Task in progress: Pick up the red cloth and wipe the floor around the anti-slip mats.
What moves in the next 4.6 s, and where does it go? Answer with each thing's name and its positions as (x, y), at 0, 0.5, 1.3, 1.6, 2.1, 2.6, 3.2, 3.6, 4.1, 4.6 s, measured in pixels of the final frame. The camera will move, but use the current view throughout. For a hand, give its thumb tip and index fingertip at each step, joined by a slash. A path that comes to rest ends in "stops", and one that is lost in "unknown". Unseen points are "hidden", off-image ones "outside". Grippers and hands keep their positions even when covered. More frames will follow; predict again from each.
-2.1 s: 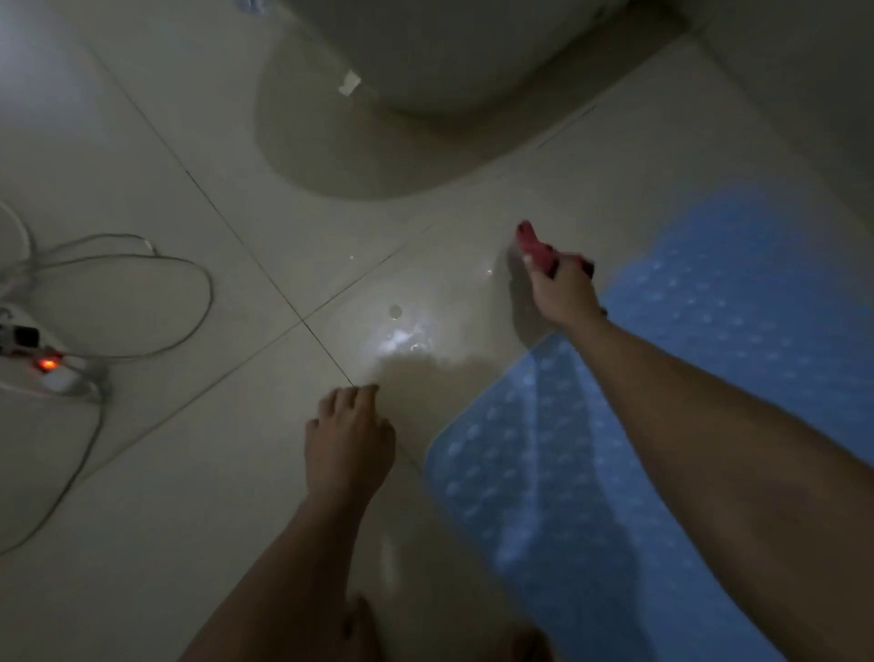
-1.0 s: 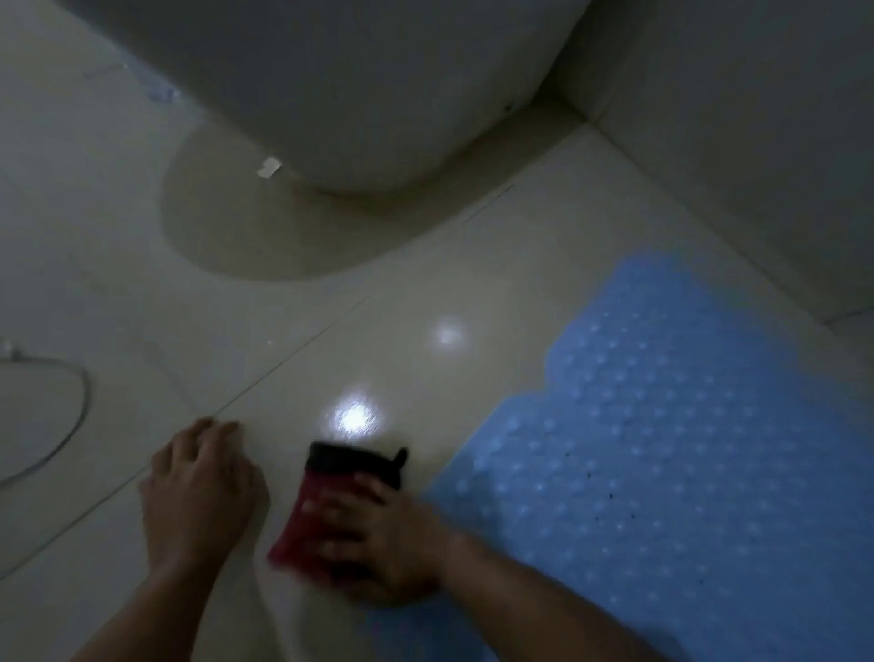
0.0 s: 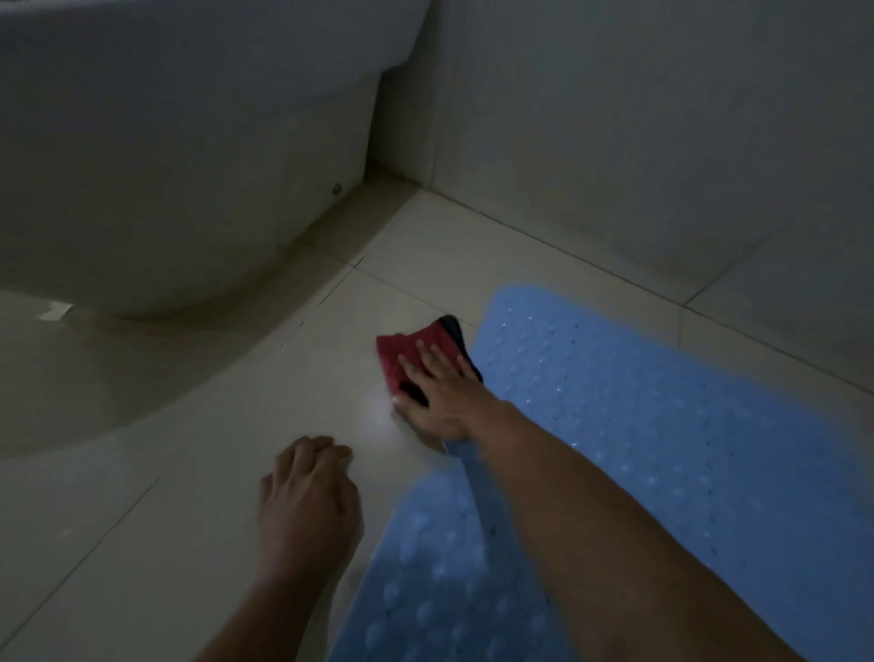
red cloth with black backing: (423, 355) (418, 350) (480, 266) (602, 280) (558, 277) (708, 337) (711, 339) (783, 369) outside outside
left hand: (340, 486)/(347, 465) (350, 445)/(352, 424) (509, 387)/(483, 360) (504, 396)/(482, 360) (505, 393)/(481, 361) (526, 400)/(500, 351) (651, 451)/(630, 403) (650, 454)/(631, 400) (653, 457)/(631, 402) (683, 477)/(642, 402)
right hand: (398, 396)/(405, 353) (403, 380)/(395, 351) (465, 279)/(462, 264) (583, 293)/(582, 278) (536, 288)/(537, 277) (678, 339)/(680, 337) (671, 353)/(680, 334) (768, 379)/(760, 371) outside outside

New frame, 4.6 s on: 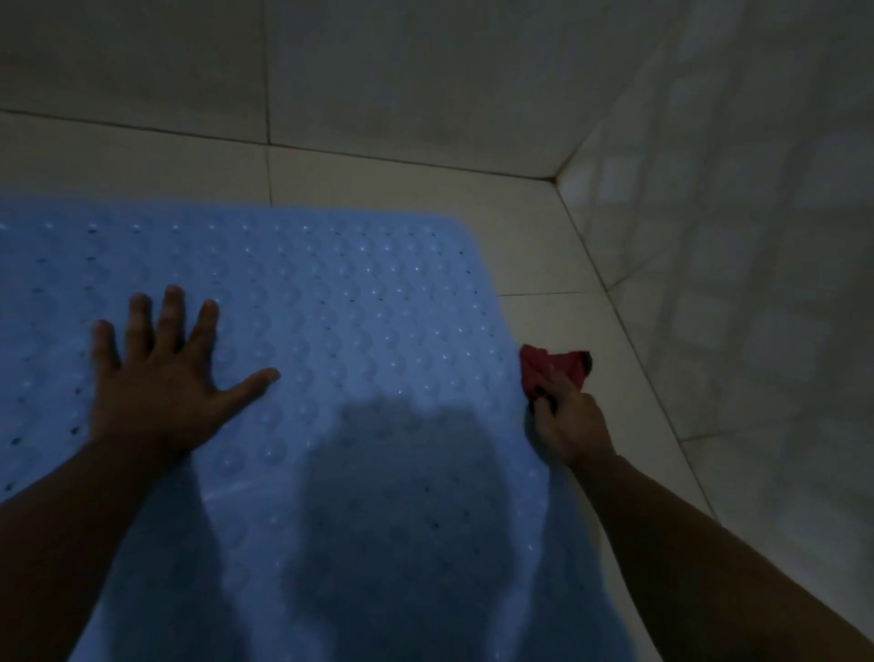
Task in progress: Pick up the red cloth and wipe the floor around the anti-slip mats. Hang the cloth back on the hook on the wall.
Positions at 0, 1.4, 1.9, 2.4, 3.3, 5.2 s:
red cloth with black backing: (552, 370) outside outside outside outside hidden
left hand: (269, 369)/(206, 301) outside outside unknown
right hand: (537, 402)/(531, 369) outside unknown

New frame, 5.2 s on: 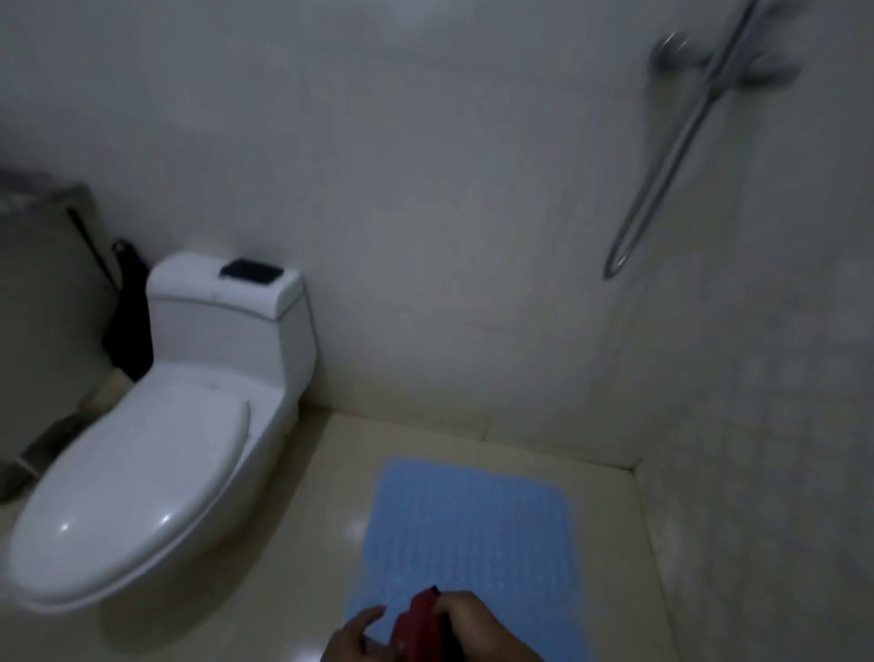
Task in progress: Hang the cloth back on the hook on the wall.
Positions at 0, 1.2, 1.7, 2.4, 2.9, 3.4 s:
red cloth with black backing: (422, 628) (780, 358) (663, 403) (36, 385) hidden hidden
left hand: (397, 635)/(384, 629) (734, 169)/(736, 123) (665, 191)/(670, 194) outside unknown
right hand: (424, 619)/(411, 623) (844, 142)/(813, 100) (768, 235)/(742, 235) (12, 246)/(74, 263) unknown

